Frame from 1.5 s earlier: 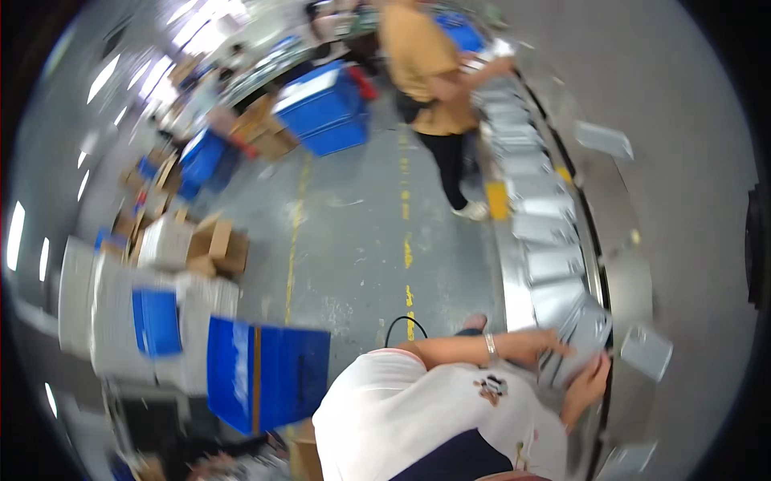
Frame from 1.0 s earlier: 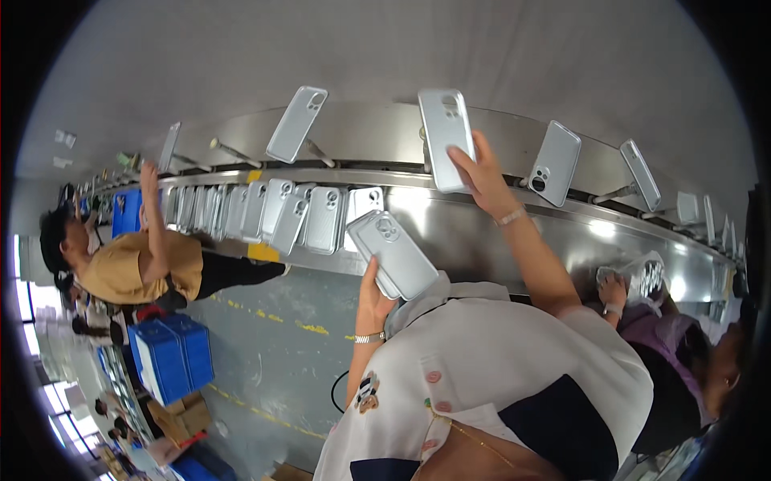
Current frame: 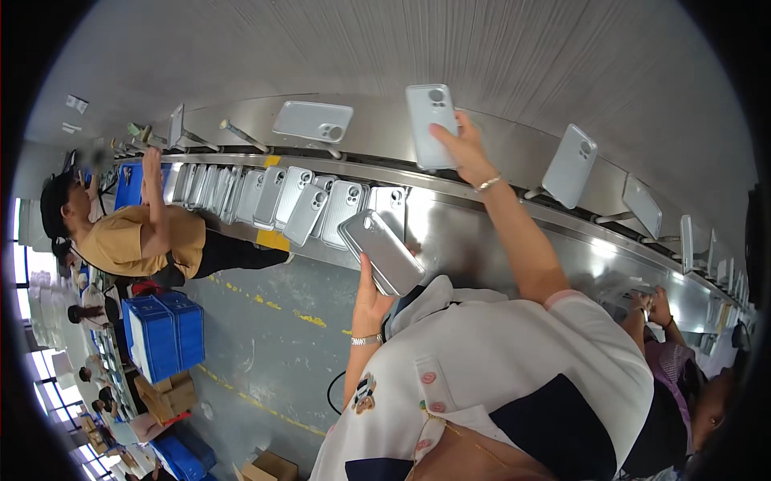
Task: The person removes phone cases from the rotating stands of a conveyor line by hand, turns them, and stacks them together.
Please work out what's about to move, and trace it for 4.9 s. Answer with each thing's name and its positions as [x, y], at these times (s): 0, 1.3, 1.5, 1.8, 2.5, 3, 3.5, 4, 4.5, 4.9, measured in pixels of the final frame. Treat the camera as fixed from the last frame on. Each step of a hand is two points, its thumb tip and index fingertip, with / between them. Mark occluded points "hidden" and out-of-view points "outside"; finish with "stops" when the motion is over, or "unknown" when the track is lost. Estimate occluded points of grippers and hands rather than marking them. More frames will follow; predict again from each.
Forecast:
silver phone case: [432, 125] [494, 152] [494, 152] [494, 152] hidden hidden hidden hidden hidden hidden
silver phone case: hidden [374, 246] [359, 238] [343, 138] [501, 151] [477, 153] [477, 153] [477, 153] hidden hidden
stack of silver phone cases: [381, 251] [378, 245] [350, 242] [325, 248] [409, 234] [378, 134] [493, 138] [493, 138] hidden hidden
silver phone case: hidden hidden hidden hidden hidden [377, 221] [395, 224] [334, 154] [430, 211] [430, 211]
stack of silver phone cases: [387, 204] [387, 204] [387, 204] [387, 204] [387, 204] [387, 225] [408, 229] [362, 241] [405, 240] [404, 249]
left hand: [355, 254]/[391, 241] [366, 245]/[385, 240] [354, 239]/[371, 235] [317, 248]/[344, 242] [389, 227]/[426, 230] [377, 241]/[365, 245] [403, 252]/[396, 240] [371, 260]/[361, 247] [414, 285]/[395, 251] [403, 299]/[400, 250]
right hand: [436, 128]/[442, 118] [413, 228]/[416, 219] [385, 242]/[388, 230] [355, 148]/[363, 133] [482, 184]/[480, 180] [383, 150]/[386, 137] [444, 207]/[447, 197] [372, 160]/[377, 147] [498, 184]/[483, 177] [430, 254]/[424, 238]

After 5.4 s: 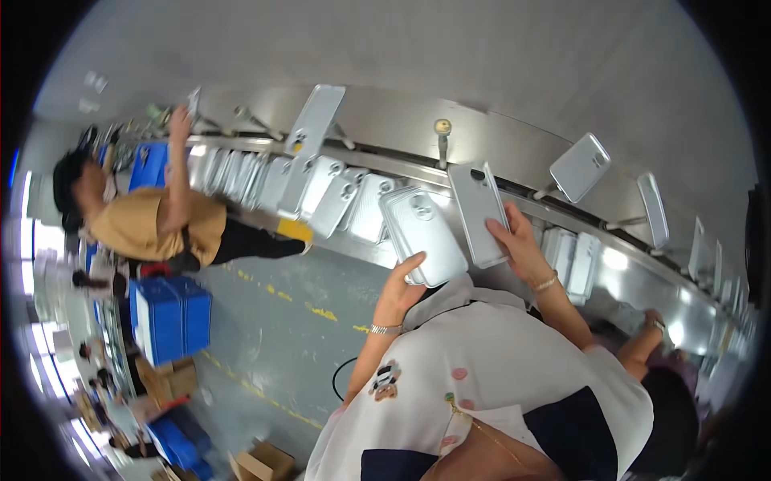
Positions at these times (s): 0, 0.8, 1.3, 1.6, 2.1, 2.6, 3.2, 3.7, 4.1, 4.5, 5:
stack of silver phone cases: [423, 236] [427, 225] [391, 238] [402, 228] [352, 236] [336, 222] [329, 225] [354, 211] [331, 195] [337, 208] [344, 149]
silver phone case: [478, 214] [519, 142] [519, 142] [519, 142] [519, 142] hidden hidden hidden hidden hidden hidden
silver phone case: hidden [448, 225] [481, 136] [547, 175] [547, 175] [547, 175] [547, 175] hidden hidden hidden hidden
silver phone case: hidden hidden hidden [396, 225] [365, 112] [441, 136] [441, 136] [441, 136] [441, 136] hidden hidden
silver phone case: hidden hidden hidden hidden hidden [331, 208] [385, 111] [535, 163] stops
silver phone case: hidden hidden hidden hidden hidden hidden hidden [308, 197] [311, 150] [414, 115] [489, 145]
left hand: [421, 254]/[428, 240] [428, 238]/[432, 228] [371, 251]/[408, 239] [410, 243]/[411, 232] [332, 247]/[374, 238] [355, 236]/[361, 229] [322, 235]/[356, 228] [373, 233]/[381, 219] [363, 217]/[357, 204] [349, 217]/[365, 214] [316, 222]/[298, 227]
right hand: [488, 222]/[489, 209] [455, 233]/[460, 218] [484, 141]/[492, 137] [421, 247]/[427, 229] [415, 119]/[422, 110] [369, 223]/[375, 202] [406, 120]/[418, 115] [364, 240]/[380, 198] [386, 167]/[395, 158] [457, 130]/[464, 133] [352, 163]/[360, 149]

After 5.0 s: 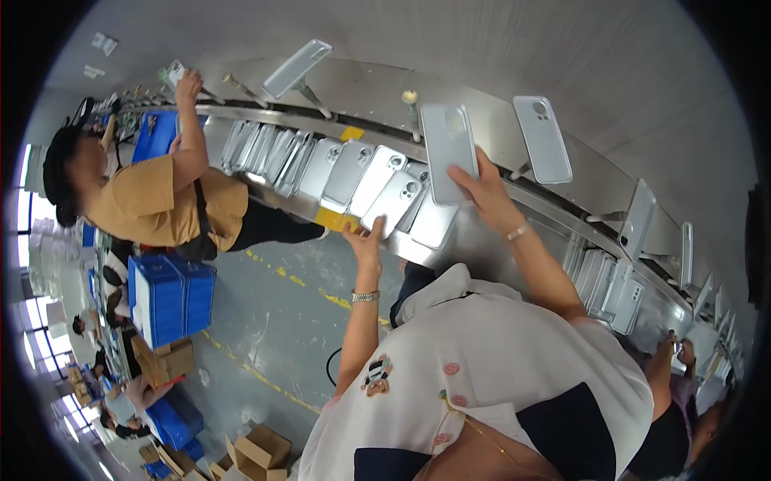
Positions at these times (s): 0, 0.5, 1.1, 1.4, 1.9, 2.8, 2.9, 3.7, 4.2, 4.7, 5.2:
stack of silver phone cases: [449, 152] [543, 136] [543, 136] [543, 136] hidden hidden hidden hidden hidden hidden hidden
silver phone case: [392, 204] [411, 194] [435, 124] [472, 101] [657, 205] [657, 205] [657, 205] [657, 205] hidden hidden hidden
stack of silver phone cases: [435, 220] [435, 220] [440, 211] [450, 203] [454, 307] [484, 230] [482, 229] [448, 230] [451, 221] [443, 220] [458, 226]
silver phone case: hidden hidden hidden hidden hidden [576, 139] [587, 147] [623, 198] [623, 198] [623, 198] hidden
silver phone case: hidden hidden hidden hidden hidden hidden hidden [524, 117] [602, 175] stops
silver phone case: hidden hidden hidden hidden hidden hidden hidden hidden [466, 226] [524, 148] [604, 180]
left hand: [373, 219]/[347, 221] [414, 230]/[406, 221] [426, 234]/[415, 237] [437, 233]/[441, 235] [483, 289]/[480, 242] [449, 237]/[454, 226] [446, 236]/[451, 226] [410, 236]/[433, 221] [429, 224]/[450, 212] [401, 217]/[442, 214] [442, 233]/[443, 222]
right hand: [452, 168]/[454, 151] [494, 178]/[492, 174] [441, 144]/[443, 131] [477, 115]/[481, 114] [503, 247]/[499, 228] [554, 144]/[560, 135] [565, 155]/[567, 151] [509, 131]/[512, 119] [473, 219]/[473, 210] [499, 154]/[500, 143] [501, 210]/[499, 197]

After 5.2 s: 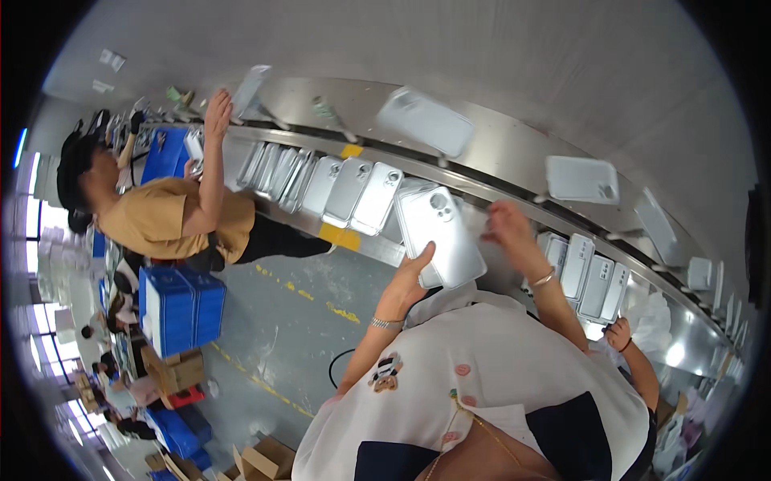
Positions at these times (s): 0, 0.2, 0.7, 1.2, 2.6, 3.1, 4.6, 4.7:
stack of silver phone cases: [436, 237] [405, 227] [393, 238] [382, 227] [358, 236] [436, 221] hidden hidden
silver phone case: [443, 236] [438, 224] [464, 126] [456, 135] [456, 135] hidden hidden hidden
silver phone case: hidden hidden hidden [417, 211] [525, 157] [525, 157] hidden hidden
silver phone case: hidden hidden hidden hidden [398, 109] [519, 140] hidden hidden
stack of silver phone cases: hidden hidden hidden hidden [396, 212] hidden [420, 234] [406, 235]
silver phone case: hidden hidden hidden hidden hidden hidden [420, 229] [427, 206]
left hand: [431, 245]/[433, 234] [416, 235]/[422, 226] [370, 240]/[411, 230] [390, 231]/[400, 225] [350, 239]/[374, 232] [404, 225]/[430, 230] [420, 257]/[422, 234] [411, 255]/[411, 234]
right hand: [487, 219]/[486, 207] [447, 231]/[449, 210] [469, 132]/[476, 125] [425, 222]/[427, 205] [394, 118]/[405, 106] [441, 230]/[444, 215] [453, 223]/[453, 216] [448, 207]/[450, 199]

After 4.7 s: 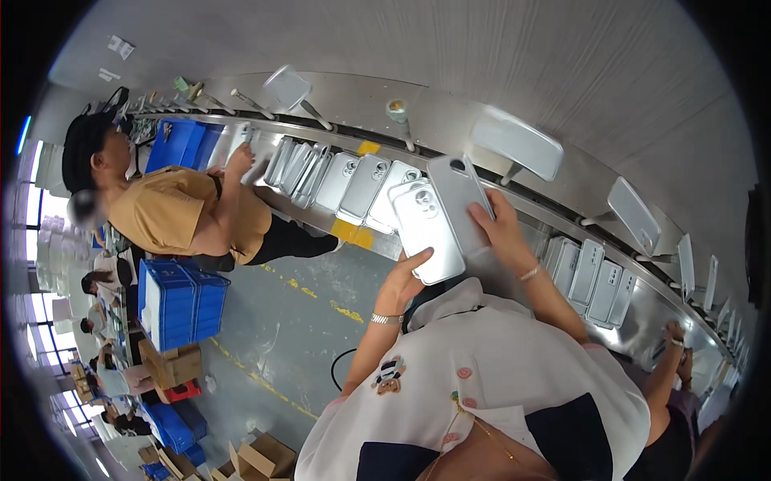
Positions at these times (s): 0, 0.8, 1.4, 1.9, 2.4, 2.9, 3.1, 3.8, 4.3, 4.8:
stack of silver phone cases: [426, 232] [410, 221] [368, 222] [348, 207] [358, 210] [368, 227] [400, 215] [416, 208] [408, 151] [503, 125]
silver phone case: [461, 202] [562, 178] [562, 178] [562, 178] hidden hidden hidden hidden hidden hidden
silver phone case: hidden [424, 218] [453, 116] [457, 122] [457, 122] hidden hidden hidden hidden hidden
silver phone case: hidden hidden hidden [357, 191] [436, 107] [414, 142] [414, 142] [414, 142] hidden hidden
silver phone case: hidden hidden hidden hidden hidden hidden hidden [518, 139] [498, 153] [498, 153]
left hand: [432, 252]/[431, 231] [419, 232]/[417, 217] [349, 229]/[388, 220] [369, 223]/[369, 209] [329, 211]/[374, 208] [363, 232]/[371, 215] [406, 239]/[394, 221] [393, 207]/[436, 214] [350, 297]/[349, 288] [362, 358]/[367, 359]
right hand: [472, 204]/[473, 197] [443, 233]/[445, 217] [462, 130]/[467, 130] [373, 204]/[384, 186] [437, 113]/[457, 104] [428, 236]/[422, 219] [418, 240]/[425, 213] [503, 157]/[504, 158] [405, 163]/[414, 145] [501, 151]/[502, 149]

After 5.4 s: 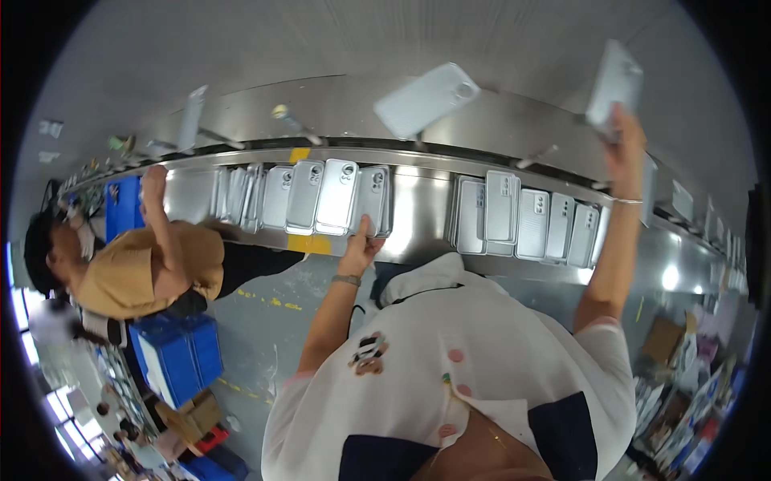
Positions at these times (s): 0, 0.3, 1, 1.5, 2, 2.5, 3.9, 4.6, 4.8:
silver phone case: [614, 90] [662, 112] hidden hidden hidden hidden hidden hidden hidden
stack of silver phone cases: [371, 201] [407, 209] [446, 228] [454, 229] [450, 233] [401, 258] [271, 233] [304, 243] [292, 240]
silver phone case: hidden hidden hidden [462, 221] [522, 115] [511, 131] hidden hidden hidden
silver phone case: hidden hidden hidden hidden hidden hidden [317, 202] [454, 112] [344, 103]
left hand: [364, 217]/[372, 222] [397, 224]/[400, 227] [428, 251]/[419, 233] [431, 235]/[447, 218] [430, 244]/[437, 229] [407, 251]/[416, 230] [314, 234]/[325, 216] [326, 246]/[340, 235] [331, 241]/[343, 225]
right hand: [618, 105]/[614, 100] [652, 118]/[647, 116] [543, 145]/[537, 140] [487, 207]/[485, 193] [512, 119]/[517, 109] [442, 225]/[441, 206] [342, 190]/[344, 181] [417, 147]/[418, 145] [354, 218]/[353, 201]

